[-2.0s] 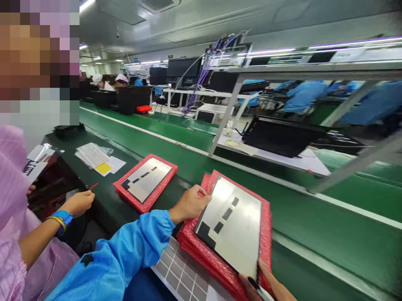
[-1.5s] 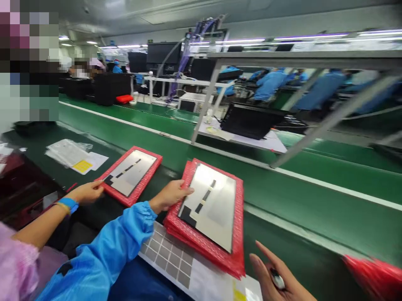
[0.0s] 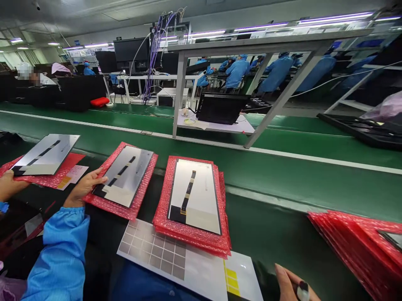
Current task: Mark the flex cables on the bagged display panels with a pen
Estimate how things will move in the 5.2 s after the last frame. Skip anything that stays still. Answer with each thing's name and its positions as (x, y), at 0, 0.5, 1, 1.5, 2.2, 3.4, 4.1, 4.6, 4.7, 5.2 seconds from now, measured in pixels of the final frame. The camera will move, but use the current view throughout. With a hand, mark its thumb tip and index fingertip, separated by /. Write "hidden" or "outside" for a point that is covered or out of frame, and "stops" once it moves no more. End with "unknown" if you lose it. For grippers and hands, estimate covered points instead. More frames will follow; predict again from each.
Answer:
black and white pen-like tool: hidden hidden (301, 295) outside outside outside outside (274, 250) (262, 240) (214, 215)
display panel on red bubble bag: (124, 175) (111, 176) (117, 177) (117, 177) hidden hidden hidden hidden hidden hidden
small yellow tape piece: hidden hidden hidden hidden hidden hidden (250, 273) (216, 230) (211, 227) (184, 214)
left hand: (112, 180)/(115, 169) (98, 178)/(97, 174) unknown

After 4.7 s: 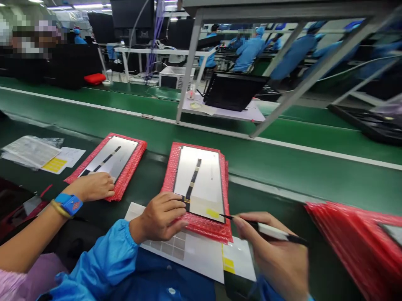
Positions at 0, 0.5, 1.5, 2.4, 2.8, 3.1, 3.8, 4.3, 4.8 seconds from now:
black and white pen-like tool: (270, 231) (220, 204) (218, 202) (227, 203) (226, 202) (231, 205) (226, 262) (220, 256) (220, 254)
small yellow tape piece: (213, 214) (186, 201) stops
left hand: (183, 221)/(188, 213) (175, 216)/(181, 212) (178, 220)/(184, 211) (195, 250)/(193, 207) (196, 248)/(190, 205) (202, 245)/(192, 199) (181, 282)/(188, 261) (189, 276)/(196, 250) (191, 276)/(197, 250)
right hand: (230, 214)/(234, 218) (200, 199)/(202, 204) (198, 197)/(201, 202) (203, 193)/(208, 197) (205, 193)/(210, 197) (211, 194)/(215, 199) (209, 250)/(210, 252) (205, 244)/(203, 243) (205, 244)/(203, 242)

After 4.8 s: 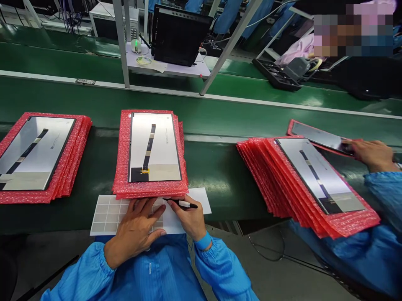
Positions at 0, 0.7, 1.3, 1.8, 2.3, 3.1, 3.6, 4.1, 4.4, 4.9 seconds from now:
black and white pen-like tool: (183, 203) (184, 203) (183, 205) (200, 196) (221, 185) (177, 162) stops
sheet of grey stickers: (139, 216) (139, 216) (139, 216) (126, 211) (147, 217) stops
small grey sticker: hidden hidden hidden hidden (176, 181) (146, 171) (145, 170) (146, 171) (146, 171) hidden
left hand: (163, 227)/(165, 207) (164, 228)/(166, 206) (165, 234)/(166, 206) (162, 227)/(164, 203) (146, 235)/(154, 224) (136, 188)/(140, 179) (136, 191)/(141, 178) (143, 197)/(145, 178) (143, 196)/(145, 177) (150, 206)/(150, 175)

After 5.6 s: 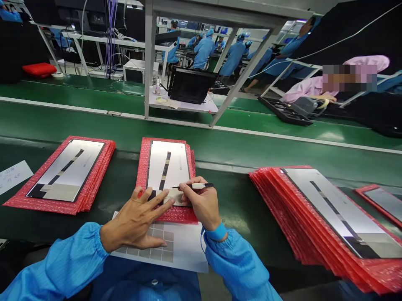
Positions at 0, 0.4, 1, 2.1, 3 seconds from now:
black and white pen-like tool: (195, 186) (194, 187) (200, 187) stops
left hand: (164, 243)/(173, 200) (151, 235)/(168, 203) (145, 233)/(157, 199) (144, 169)/(140, 166) (149, 163)/(147, 163)
right hand: (179, 182)/(187, 186) (179, 183)/(187, 187) (180, 183)/(187, 186) (189, 192)/(190, 186) (185, 192)/(190, 195)

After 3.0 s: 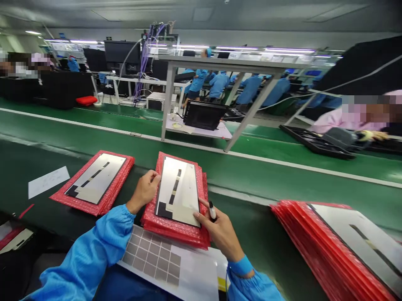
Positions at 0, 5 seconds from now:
black and white pen-like tool: (212, 210) (279, 289)
display panel on red bubble bag: (178, 191) (115, 141)
left hand: (162, 179)/(159, 179) (156, 282)/(165, 271)
right hand: (194, 211)/(198, 216) (269, 261)/(245, 258)

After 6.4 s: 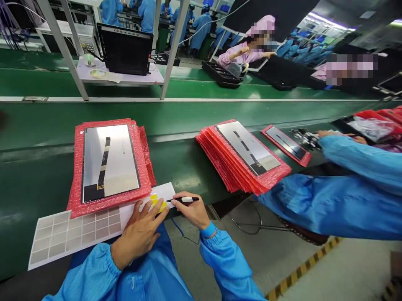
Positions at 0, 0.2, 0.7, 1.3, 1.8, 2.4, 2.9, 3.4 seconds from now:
black and white pen-like tool: (185, 200) (184, 200) (184, 201) (184, 200) (194, 197) (150, 177) (126, 174) (127, 171)
small yellow tape piece: (163, 206) (163, 206) (163, 206) (163, 206) (167, 201) (115, 187) (97, 184) (99, 184)
left hand: (157, 231)/(168, 208) (159, 230)/(169, 209) (159, 229)/(169, 208) (157, 228)/(169, 208) (158, 228)/(169, 207) (88, 214)/(95, 200) (81, 218)/(93, 194) (83, 216)/(94, 194)
right hand: (171, 201)/(172, 200) (172, 201)/(172, 200) (171, 201)/(171, 201) (172, 201)/(172, 202) (177, 197)/(179, 197) (129, 179)/(133, 181) (106, 176)/(112, 180) (109, 175)/(115, 178)

